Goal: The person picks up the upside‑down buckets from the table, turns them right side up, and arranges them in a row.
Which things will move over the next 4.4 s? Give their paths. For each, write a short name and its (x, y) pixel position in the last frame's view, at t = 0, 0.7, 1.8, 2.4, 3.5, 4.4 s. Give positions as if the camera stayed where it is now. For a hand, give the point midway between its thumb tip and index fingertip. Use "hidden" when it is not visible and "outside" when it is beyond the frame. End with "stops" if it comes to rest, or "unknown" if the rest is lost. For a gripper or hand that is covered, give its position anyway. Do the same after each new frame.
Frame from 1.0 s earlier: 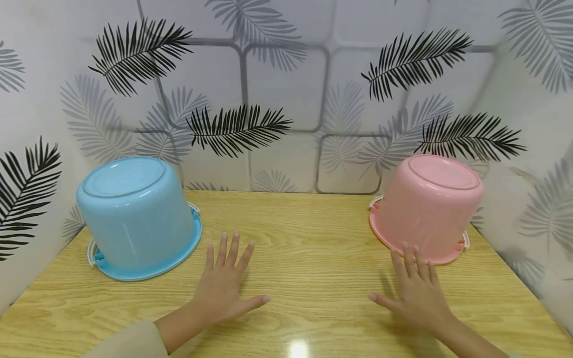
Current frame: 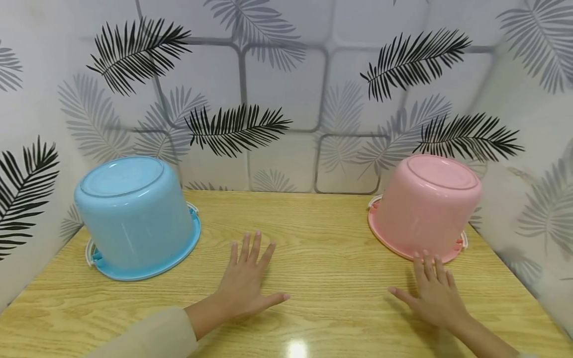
left hand: (284, 260) (313, 256) unknown
right hand: (395, 261) (404, 260) (404, 259) (405, 261) (403, 267) (398, 273)

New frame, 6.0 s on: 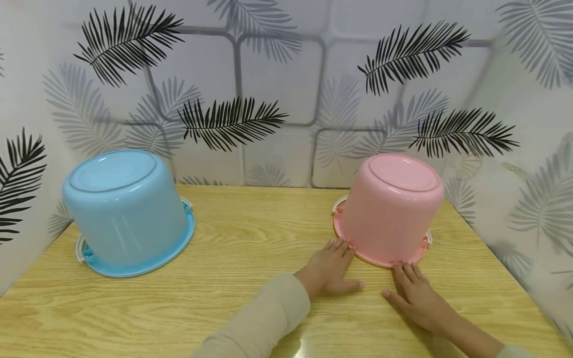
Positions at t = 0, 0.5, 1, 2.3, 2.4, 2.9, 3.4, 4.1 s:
pink plastic bucket: (389, 210) (379, 209) (371, 208) (359, 213) (358, 214) (354, 217) (351, 221) (347, 224)
right hand: (382, 269) (381, 267) (378, 265) (372, 272) (372, 272) (368, 277) (365, 281) (371, 278)

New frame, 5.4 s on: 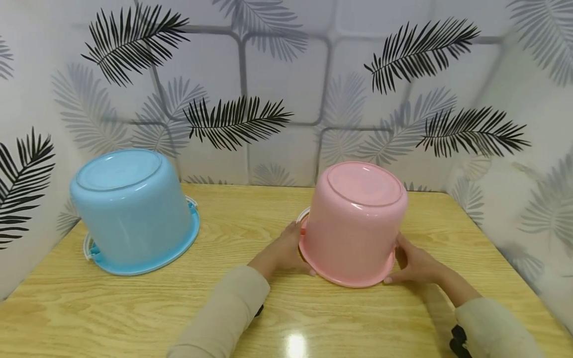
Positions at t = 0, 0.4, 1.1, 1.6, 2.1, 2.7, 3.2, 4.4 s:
pink plastic bucket: (353, 224) (352, 226) (354, 227) (354, 213) (353, 192) (353, 189) (355, 194) (356, 195)
left hand: (309, 239) (308, 241) (312, 241) (308, 229) (305, 214) (300, 210) (302, 208) (300, 196)
right hand: (378, 246) (376, 254) (383, 255) (390, 244) (393, 226) (398, 220) (399, 219) (401, 210)

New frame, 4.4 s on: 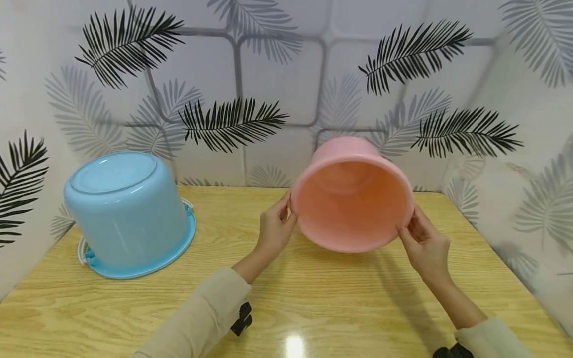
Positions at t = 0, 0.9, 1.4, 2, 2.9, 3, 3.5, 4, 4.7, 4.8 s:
pink plastic bucket: (352, 196) (357, 185) (361, 190) (367, 197) stops
left hand: (296, 197) (298, 176) (305, 179) (319, 185) (323, 181) (323, 180) (325, 178) (326, 176) (323, 179) (319, 185)
right hand: (396, 210) (409, 192) (413, 191) (415, 187) (413, 181) (413, 181) (412, 179) (414, 177) (421, 179) (418, 185)

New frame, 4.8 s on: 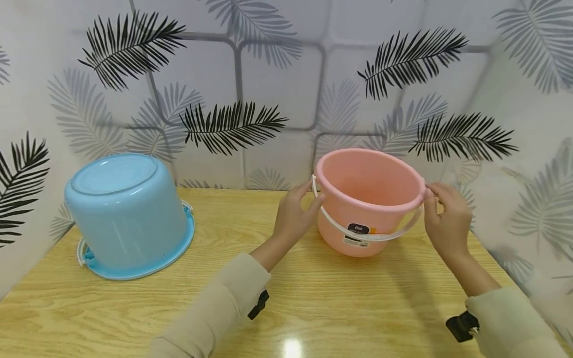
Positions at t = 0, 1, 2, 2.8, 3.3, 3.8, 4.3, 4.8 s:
light blue plastic bucket: (129, 216) (129, 216) (129, 216) (129, 216) (129, 216) (129, 216) (135, 214) (150, 213)
left hand: (318, 187) (286, 240) (233, 262) (189, 271) (174, 270) (166, 271) (172, 273) (181, 273)
right hand: (416, 187) (338, 252) (280, 263) (258, 258) (241, 253) unknown

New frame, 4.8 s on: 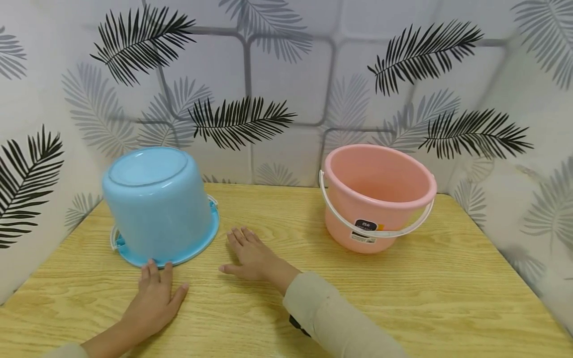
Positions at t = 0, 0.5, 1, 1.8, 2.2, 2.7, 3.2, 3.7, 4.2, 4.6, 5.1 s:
light blue plastic bucket: (160, 207) (178, 206) (193, 207) (209, 206) (218, 206) (223, 208) (230, 210) (233, 213) (236, 215) stops
left hand: (190, 266) (201, 267) (210, 267) (206, 260) (211, 261) (214, 262) (217, 265) unknown

